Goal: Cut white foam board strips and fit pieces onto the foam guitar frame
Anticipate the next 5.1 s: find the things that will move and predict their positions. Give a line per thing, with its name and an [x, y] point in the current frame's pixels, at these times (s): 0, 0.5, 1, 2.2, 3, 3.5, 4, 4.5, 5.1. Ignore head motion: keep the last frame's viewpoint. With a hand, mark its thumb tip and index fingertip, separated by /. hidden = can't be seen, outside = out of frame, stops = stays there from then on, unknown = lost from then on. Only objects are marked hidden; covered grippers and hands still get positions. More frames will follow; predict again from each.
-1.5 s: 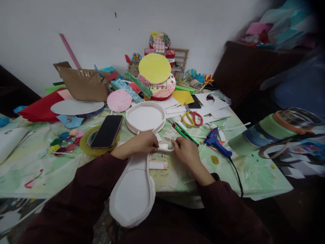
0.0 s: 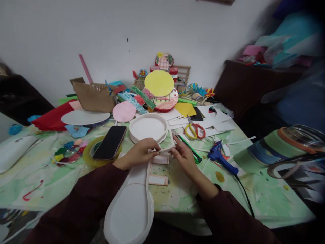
white foam board strip: [172, 146] [177, 143] [170, 149] [166, 155] [168, 156] [168, 156] [165, 156] [163, 156] [158, 157]
left hand: [160, 153]/[160, 153] [164, 155]/[168, 146] [161, 148]/[161, 148] [157, 154]/[158, 155] stops
right hand: [172, 148]/[171, 138] [180, 144]/[175, 153] [169, 155]/[170, 149] [169, 158]/[167, 157] [172, 158]/[172, 160] [176, 157]/[168, 158] [167, 161]/[171, 162] [162, 171]/[168, 164] [157, 162]/[160, 161]

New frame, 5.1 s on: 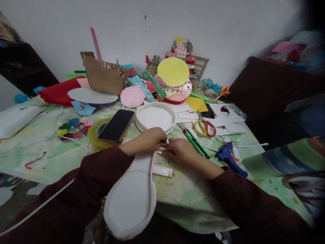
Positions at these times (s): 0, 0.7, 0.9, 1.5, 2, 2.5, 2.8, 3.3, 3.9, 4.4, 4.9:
white foam board strip: [165, 148] [166, 146] [165, 147] [170, 147] [168, 147] [171, 148] [171, 148] stops
left hand: [165, 144]/[164, 146] [166, 148]/[165, 147] [165, 151]/[165, 146] [163, 152]/[164, 145] [164, 144]/[166, 145] stops
right hand: [164, 153]/[166, 152] [161, 153]/[166, 152] [164, 157]/[168, 152] [176, 151]/[171, 146] [171, 154]/[171, 155] [171, 160]/[172, 153] [172, 164]/[171, 156] [169, 155]/[176, 156] [164, 157]/[171, 155] [171, 154]/[170, 154] [171, 155]/[172, 157]

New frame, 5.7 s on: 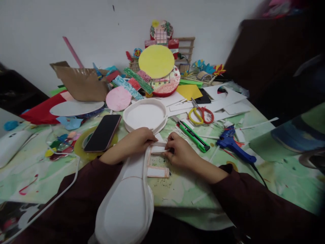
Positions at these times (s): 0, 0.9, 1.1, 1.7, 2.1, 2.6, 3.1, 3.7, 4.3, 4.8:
right hand: [164, 154]/[165, 154] [164, 152]/[165, 149] [164, 151]/[166, 150] [165, 152]/[167, 152] [166, 152]/[167, 152] [166, 152]/[167, 152] [166, 152]/[167, 151] [165, 153]/[165, 142] [166, 153]/[167, 147] [165, 153]/[167, 147]

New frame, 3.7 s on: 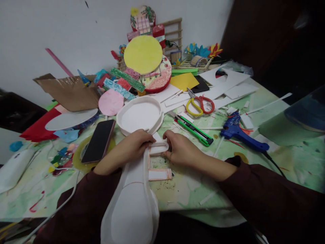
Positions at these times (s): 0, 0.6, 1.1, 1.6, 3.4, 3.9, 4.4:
white foam board strip: [164, 145] [164, 145] [164, 145] [167, 146] [130, 106] [140, 110] [143, 118]
blue hot glue gun: [239, 132] [239, 132] [239, 132] [239, 132] [244, 120] [187, 153] [201, 141]
left hand: [150, 143]/[156, 144] [151, 143]/[156, 144] [150, 143]/[155, 144] [149, 144]/[156, 145] [139, 126]/[135, 128] [144, 130]/[140, 134] [144, 139]/[151, 133]
right hand: [165, 153]/[163, 141] [165, 153]/[165, 146] [165, 153]/[166, 147] [160, 158]/[165, 147] [245, 131]/[250, 122] [182, 161]/[180, 157] unknown

